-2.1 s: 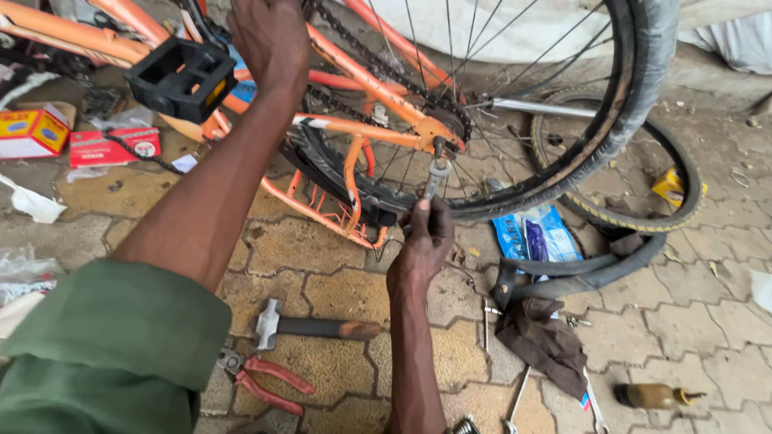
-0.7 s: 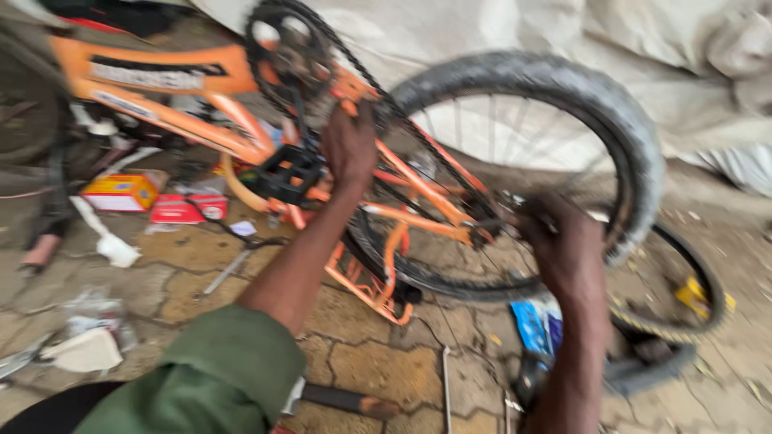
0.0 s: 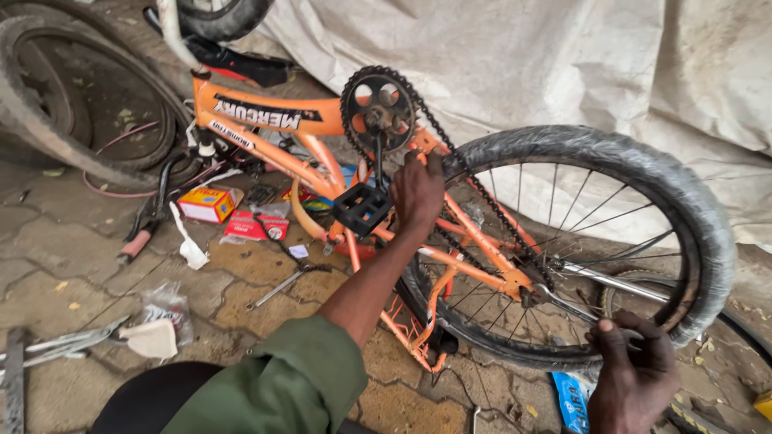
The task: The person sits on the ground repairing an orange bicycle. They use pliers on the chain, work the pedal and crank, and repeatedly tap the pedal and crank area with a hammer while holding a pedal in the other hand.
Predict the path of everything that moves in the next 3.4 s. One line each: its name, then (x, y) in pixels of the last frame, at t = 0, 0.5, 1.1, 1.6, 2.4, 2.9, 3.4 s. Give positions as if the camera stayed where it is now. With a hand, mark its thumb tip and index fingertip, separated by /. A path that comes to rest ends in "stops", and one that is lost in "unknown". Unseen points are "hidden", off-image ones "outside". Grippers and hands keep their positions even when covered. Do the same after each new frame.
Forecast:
orange bicycle: (392, 193) (400, 201) (392, 187) (384, 186) (397, 197) (430, 220) (430, 223)
silver open-ended wrench: (581, 313) (568, 269) (240, 132) (370, 165) (660, 241) (567, 336) (514, 324)
left hand: (433, 153)/(419, 165) (440, 152)/(426, 161) (449, 147)/(439, 162) (446, 145)/(436, 148) (456, 165)/(423, 152) (427, 164)/(415, 162) (425, 163)/(412, 162)
right hand: (605, 327)/(619, 322) (599, 242)/(620, 244) (261, 112)/(272, 112) (319, 131)/(321, 119) (628, 262)/(633, 247) (574, 345)/(578, 336) (504, 322)/(502, 321)

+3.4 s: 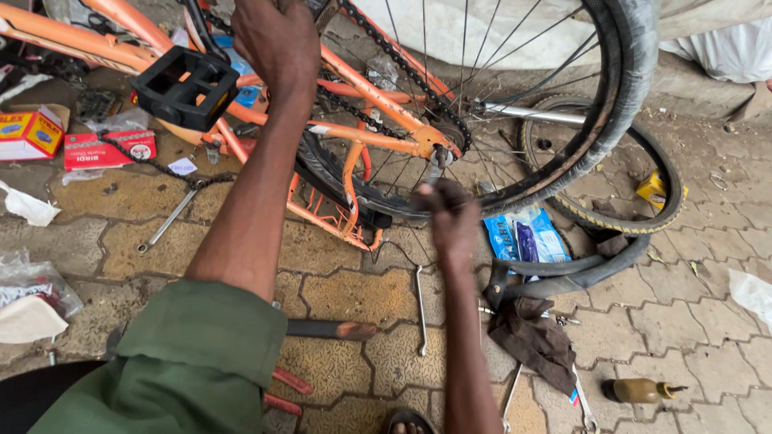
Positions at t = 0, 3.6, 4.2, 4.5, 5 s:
silver open-ended wrench: (432, 178) (444, 170) (472, 161) (455, 147) (452, 147)
left hand: outside (286, 1)/(270, 7) outside outside outside/(279, 11)
right hand: (421, 180)/(419, 179) (447, 175)/(437, 191) (479, 162)/(482, 159) (472, 131)/(454, 138) (457, 147)/(502, 155)

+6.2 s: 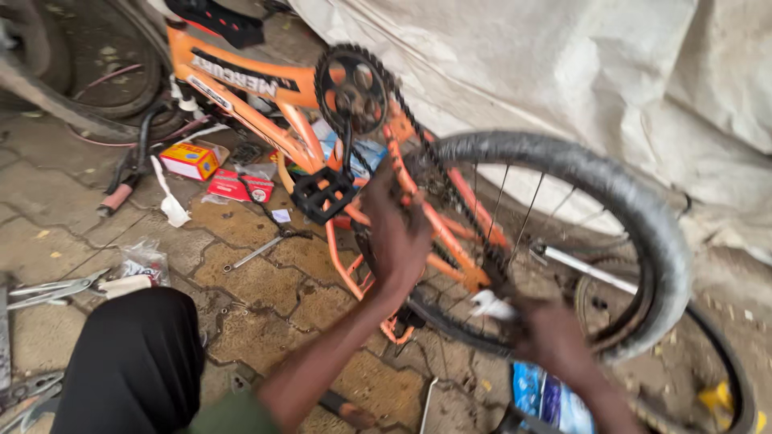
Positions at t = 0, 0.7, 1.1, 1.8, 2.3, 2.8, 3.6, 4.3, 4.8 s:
orange bicycle: (368, 169) (376, 161) (378, 163) (376, 175) (376, 176) (385, 171) (394, 175) (375, 179) (392, 161)
silver open-ended wrench: (501, 310) (474, 291) (477, 291) (477, 291) (478, 288) (477, 282) (468, 289) (474, 294) (476, 293)
black bicycle pedal with crank: (323, 194) (384, 157) (388, 132) (295, 175) (283, 164) (386, 132) (354, 183) (282, 164) (384, 153)
left hand: (420, 198)/(392, 167) (398, 171)/(365, 143) (402, 134)/(382, 105) (302, 174)/(291, 154) (297, 160)/(283, 141) (394, 120)/(380, 108) (361, 173)/(350, 164) (285, 154)/(277, 149) (392, 140)/(381, 126)
right hand: (498, 324)/(491, 286) (470, 302)/(476, 279) (469, 301)/(478, 284) (470, 300)/(482, 283) (470, 297)/(481, 279) (467, 295)/(481, 278) (461, 300)/(470, 292) stops

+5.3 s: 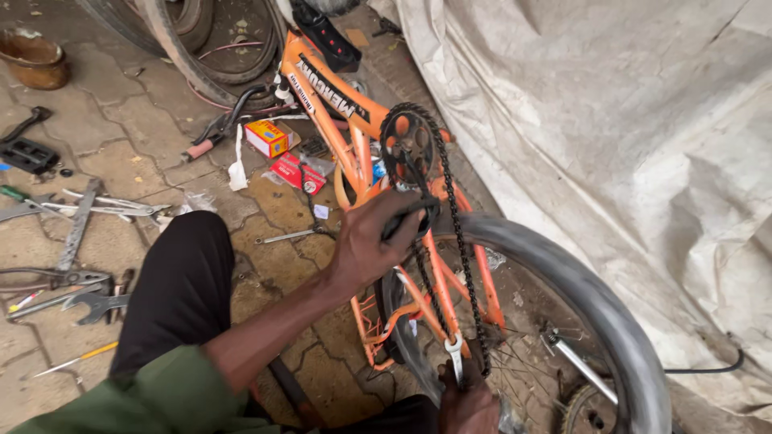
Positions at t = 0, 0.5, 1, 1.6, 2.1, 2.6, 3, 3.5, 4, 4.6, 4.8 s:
orange bicycle: (410, 217) (410, 217) (407, 218) (409, 215) (413, 229) (413, 221) (407, 213) (405, 210) (406, 209) (421, 217) (417, 233)
silver open-ended wrench: (457, 363) (460, 364) (458, 365) (457, 365) (454, 366) (486, 389) (476, 176) (465, 170) (534, 205) (444, 426) (450, 422)
black bicycle pedal with crank: (410, 221) (326, 171) (342, 206) (412, 208) (396, 224) (399, 222) (402, 212) (402, 211) (413, 133) (399, 125) (394, 143)
left hand: (418, 212)/(417, 193) (336, 165)/(334, 155) (351, 200)/(349, 192) (425, 204)/(418, 189) (412, 223)/(403, 204) (412, 212)/(398, 200) (421, 206)/(397, 180) (425, 210)/(403, 189) (412, 116)/(412, 116) (398, 116)/(392, 117) (380, 133)/(376, 135)
right hand: (442, 370)/(452, 362) (445, 370)/(456, 362) (446, 369)/(456, 365) (443, 368)/(456, 366) (437, 364)/(440, 358) (468, 364)/(469, 360) (466, 166)/(471, 165) (450, 171)/(457, 175) (503, 191)/(499, 184) (437, 431)/(434, 423) (443, 426)/outside

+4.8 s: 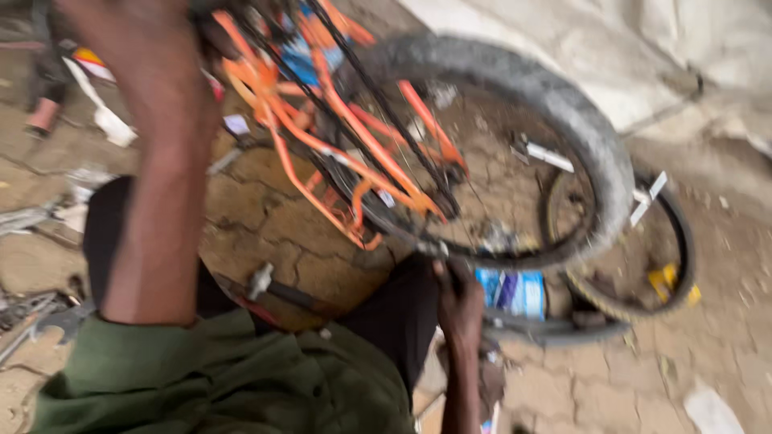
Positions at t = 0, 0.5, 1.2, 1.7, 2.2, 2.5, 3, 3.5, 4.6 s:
orange bicycle: (314, 96) (334, 109) (332, 115) (327, 107) (312, 88) (299, 86) (316, 89) (312, 91) (326, 95)
silver open-ended wrench: (444, 259) (425, 225) (400, 220) (414, 239) (462, 235) (467, 231) (478, 222) (363, 250) (316, 245)
black bicycle pedal with crank: outside (243, 52) (258, 45) (248, 31) outside outside (142, 52) (201, 104) (232, 121)
left hand: outside (201, 3)/(200, 15) outside/(218, 24) outside outside outside (158, 36)/(150, 36) (212, 90)/(204, 97) (270, 174)/(297, 185)
right hand: (439, 265)/(444, 274) (417, 226)/(410, 219) (412, 217)/(397, 218) (418, 230)/(408, 231) (465, 245)/(477, 238) (378, 192)/(374, 180) (470, 251)/(466, 242) (358, 248)/(369, 234) (428, 211)/(430, 223)

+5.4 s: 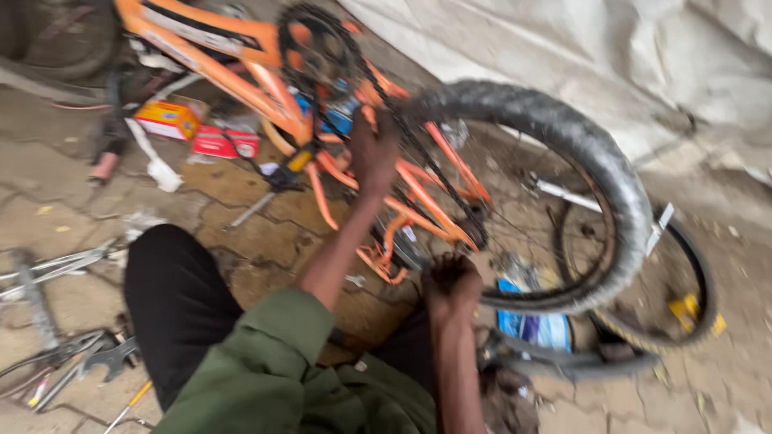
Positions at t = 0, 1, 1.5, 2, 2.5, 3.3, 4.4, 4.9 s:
orange bicycle: (362, 139) (374, 154) (375, 148) (376, 153) (379, 152) (376, 148) (350, 134) (352, 126)
left hand: (382, 111)/(373, 112) (375, 111)/(347, 88) (371, 119)/(359, 102) (372, 117)/(350, 94) (372, 117)/(351, 95) (375, 115)/(349, 91) (388, 107)/(369, 99) (382, 106)/(363, 95)
right hand: (468, 248)/(452, 245) (483, 266)/(468, 266) (466, 253)/(448, 245) (466, 263)/(447, 255) (460, 256)/(444, 252) (481, 257)/(461, 263) (582, 257)/(581, 237) (631, 238)/(616, 209)

